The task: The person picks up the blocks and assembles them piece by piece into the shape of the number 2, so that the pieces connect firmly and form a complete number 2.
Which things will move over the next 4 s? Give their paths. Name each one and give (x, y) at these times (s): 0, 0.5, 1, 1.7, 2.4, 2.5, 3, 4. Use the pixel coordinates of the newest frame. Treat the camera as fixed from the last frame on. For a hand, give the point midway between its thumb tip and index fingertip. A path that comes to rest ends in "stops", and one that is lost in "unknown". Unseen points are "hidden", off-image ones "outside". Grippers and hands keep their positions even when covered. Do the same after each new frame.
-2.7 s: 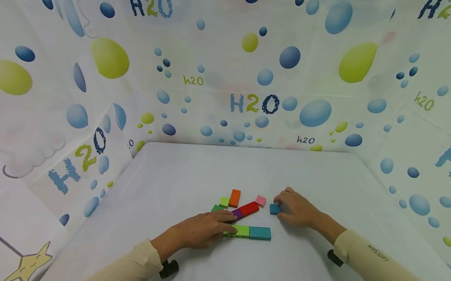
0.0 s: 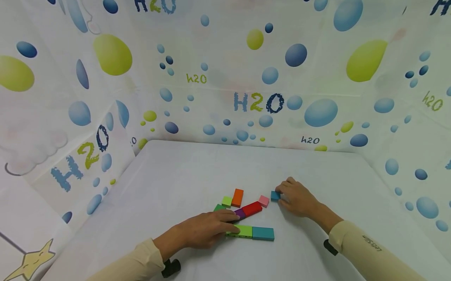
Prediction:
small blue block: (276, 196) (273, 196) (271, 195) (269, 194) (267, 193) stops
right hand: (271, 197) (269, 196) (268, 196) (265, 195) (263, 194) stops

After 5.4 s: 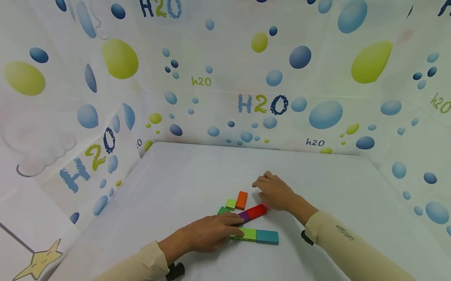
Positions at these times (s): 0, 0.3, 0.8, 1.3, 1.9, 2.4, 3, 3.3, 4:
small lime green block: (230, 204) (230, 204) (230, 204) (231, 203) (231, 202) (232, 199) (241, 193) (247, 190) (260, 188)
right hand: (250, 193) (241, 193) (231, 199) (226, 204) (225, 204) (226, 199) (235, 194) (241, 192) (254, 189)

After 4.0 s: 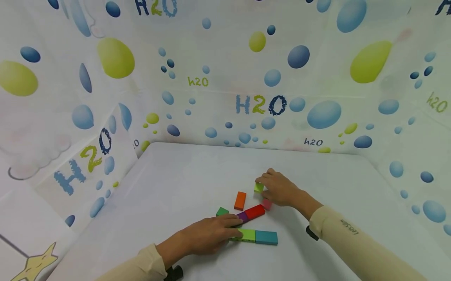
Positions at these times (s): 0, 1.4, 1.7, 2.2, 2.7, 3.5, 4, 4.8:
small lime green block: (259, 188) (274, 183) (274, 185) (274, 187) (273, 187) (274, 183) (271, 182) (266, 183)
right hand: (253, 189) (267, 185) (268, 186) (270, 187) (270, 187) (270, 183) (267, 183) (262, 184)

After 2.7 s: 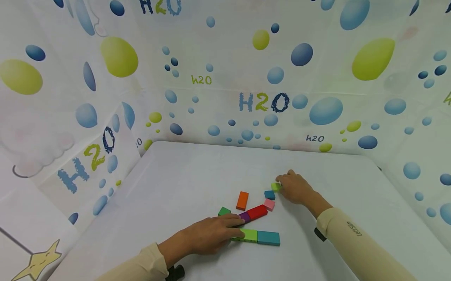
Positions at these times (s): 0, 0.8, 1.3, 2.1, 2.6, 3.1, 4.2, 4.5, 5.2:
small lime green block: (276, 187) (277, 183) (274, 182) (269, 182) (268, 184) (266, 184) stops
right hand: (273, 187) (274, 183) (271, 182) (265, 183) (264, 184) (264, 186) (260, 186) (259, 186) (257, 182)

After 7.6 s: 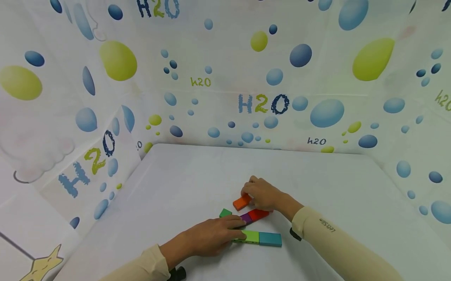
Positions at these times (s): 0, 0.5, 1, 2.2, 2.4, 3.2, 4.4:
orange rectangular block: (242, 202) (244, 195) (247, 189) stops
left hand: (234, 242) (233, 242) (233, 243) (230, 248) (229, 248) (229, 247) (214, 218)
right hand: (240, 200) (242, 194) (246, 190) (248, 189) (248, 189) (249, 190) (252, 228)

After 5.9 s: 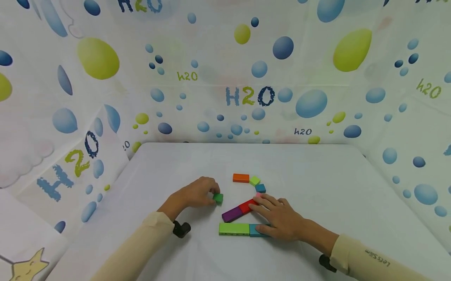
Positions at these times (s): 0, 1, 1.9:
small dark green block: (218, 198) (225, 182) (227, 180)
left hand: (213, 199) (219, 185) (222, 183)

